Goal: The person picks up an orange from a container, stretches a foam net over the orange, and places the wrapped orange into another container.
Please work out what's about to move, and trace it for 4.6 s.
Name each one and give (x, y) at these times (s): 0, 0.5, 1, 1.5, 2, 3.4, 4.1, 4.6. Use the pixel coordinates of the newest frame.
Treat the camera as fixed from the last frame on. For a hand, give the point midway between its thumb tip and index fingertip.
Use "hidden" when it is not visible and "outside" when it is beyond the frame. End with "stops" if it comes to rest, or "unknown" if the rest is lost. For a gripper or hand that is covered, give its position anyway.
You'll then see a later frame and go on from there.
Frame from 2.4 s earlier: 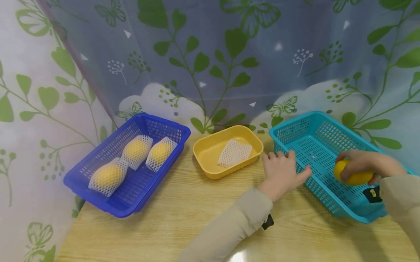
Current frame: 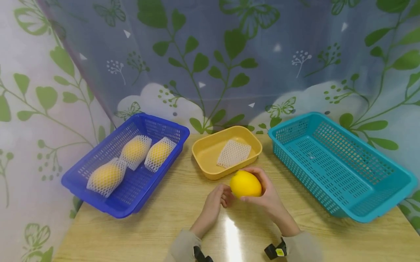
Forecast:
yellow-orange citrus fruit: (246, 186) (237, 191) (234, 195) (233, 198) (231, 200) stops
left hand: (228, 183) (226, 185) (226, 184) (230, 186) (236, 193) (238, 197) stops
right hand: (242, 180) (236, 185) (231, 188) (229, 194) (233, 195) (235, 141) (238, 148) (236, 153)

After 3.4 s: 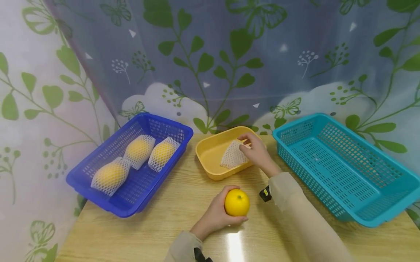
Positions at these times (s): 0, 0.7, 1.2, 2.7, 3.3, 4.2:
white foam net sleeve: (236, 154) (235, 154) (233, 155) (242, 137) (248, 146) (229, 170)
left hand: (242, 198) (242, 198) (242, 198) (241, 197) (231, 176) (229, 167)
right hand: (239, 141) (242, 149) (240, 154) (249, 135) (255, 148) (234, 171)

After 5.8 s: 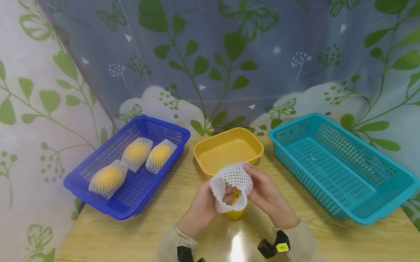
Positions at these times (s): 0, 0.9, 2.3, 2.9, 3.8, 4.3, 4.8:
yellow-orange citrus fruit: (234, 205) (234, 205) (232, 202) (233, 201) (226, 196) (224, 193) (218, 191)
white foam net sleeve: (231, 187) (234, 200) (233, 205) (235, 205) (228, 200) (227, 198) (222, 192)
left hand: (224, 176) (222, 181) (218, 186) (233, 193) (230, 192) (228, 190) (218, 184)
right hand: (240, 165) (241, 178) (240, 188) (242, 187) (235, 185) (235, 186) (246, 183)

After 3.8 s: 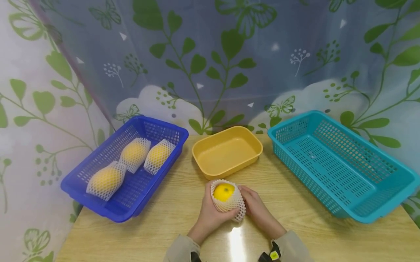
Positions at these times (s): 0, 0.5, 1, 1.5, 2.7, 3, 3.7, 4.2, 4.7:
yellow-orange citrus fruit: (225, 196) (223, 194) (217, 191) (221, 194) (224, 198) (224, 197) (225, 199) (226, 194) (229, 191)
white foam net sleeve: (228, 200) (227, 197) (221, 192) (223, 197) (226, 199) (225, 198) (226, 200) (227, 194) (230, 191)
left hand: (229, 192) (227, 189) (218, 184) (221, 186) (221, 185) (217, 183) (216, 185) (212, 188) (214, 183)
right hand: (234, 184) (234, 186) (245, 183) (233, 190) (235, 186) (235, 186) (233, 188) (238, 185) (240, 183)

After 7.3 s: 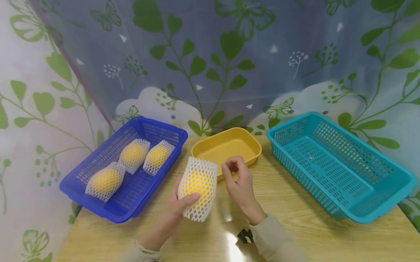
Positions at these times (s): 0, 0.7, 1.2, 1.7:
yellow-orange citrus fruit: (198, 188) (139, 176) (121, 177) (133, 180)
white foam net sleeve: (198, 189) (140, 176) (122, 177) (135, 179)
left hand: (199, 182) (145, 171) (129, 171) (138, 178)
right hand: (224, 164) (176, 161) (162, 168) (162, 169)

